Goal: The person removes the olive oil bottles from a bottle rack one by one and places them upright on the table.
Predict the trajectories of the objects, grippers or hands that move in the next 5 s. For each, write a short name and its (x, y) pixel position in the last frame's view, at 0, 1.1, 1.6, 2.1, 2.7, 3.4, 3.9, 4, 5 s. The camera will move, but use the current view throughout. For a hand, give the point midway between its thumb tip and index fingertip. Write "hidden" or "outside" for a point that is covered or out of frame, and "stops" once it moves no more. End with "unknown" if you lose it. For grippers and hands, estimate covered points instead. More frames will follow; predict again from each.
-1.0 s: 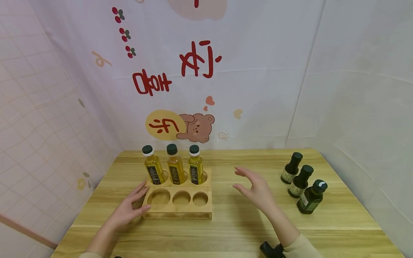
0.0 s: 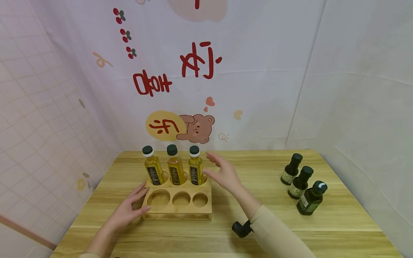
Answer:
olive oil bottle with white collar: (196, 169) (196, 169) (196, 169) (196, 167) (210, 159) (246, 163) (262, 163) (263, 164) (270, 163)
right hand: (205, 162) (192, 151) (192, 151) (193, 149) (212, 140) (249, 145) (267, 145) (268, 145) (277, 145)

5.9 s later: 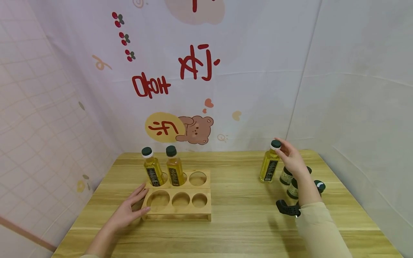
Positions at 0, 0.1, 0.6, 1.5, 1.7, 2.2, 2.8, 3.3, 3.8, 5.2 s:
right hand: (277, 144) (278, 144) (281, 150) (269, 158) (259, 160) (233, 165) (206, 167) (186, 160) (177, 154) (170, 152)

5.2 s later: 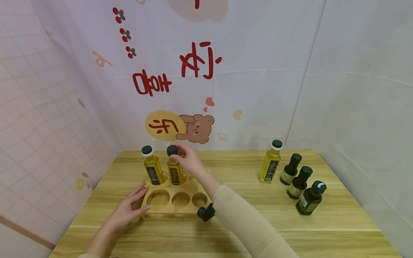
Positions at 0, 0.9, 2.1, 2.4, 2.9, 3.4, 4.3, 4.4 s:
olive oil bottle with green cap: (176, 168) (188, 161) (243, 170) (257, 175) (275, 178) (280, 179) stops
right hand: (170, 151) (184, 142) (247, 151) (263, 156) (283, 158) (289, 160) stops

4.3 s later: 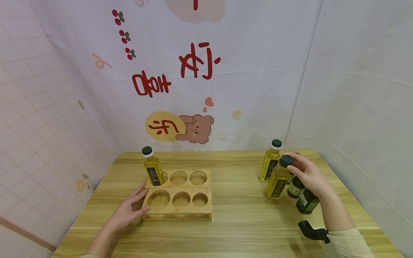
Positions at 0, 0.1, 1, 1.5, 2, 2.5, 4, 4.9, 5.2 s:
right hand: (287, 161) (288, 160) (290, 159) (285, 157) (263, 160) (233, 167) (159, 166) (148, 156) (146, 155)

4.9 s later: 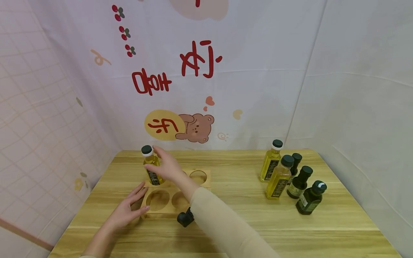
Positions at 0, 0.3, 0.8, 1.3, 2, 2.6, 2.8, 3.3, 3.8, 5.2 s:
olive oil bottle with white collar: (153, 168) (153, 168) (152, 168) (152, 169) (153, 170) (155, 169) (156, 166) (165, 160) (189, 158) (272, 191)
right hand: (148, 156) (146, 154) (144, 151) (144, 151) (146, 154) (150, 153) (150, 148) (157, 141) (186, 138) (280, 171)

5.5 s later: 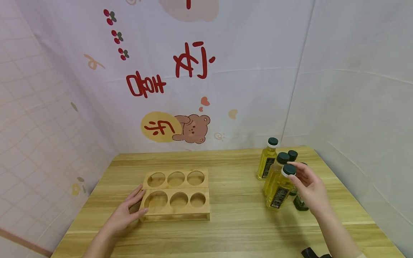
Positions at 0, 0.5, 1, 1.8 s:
right hand: (291, 170) (299, 174) stops

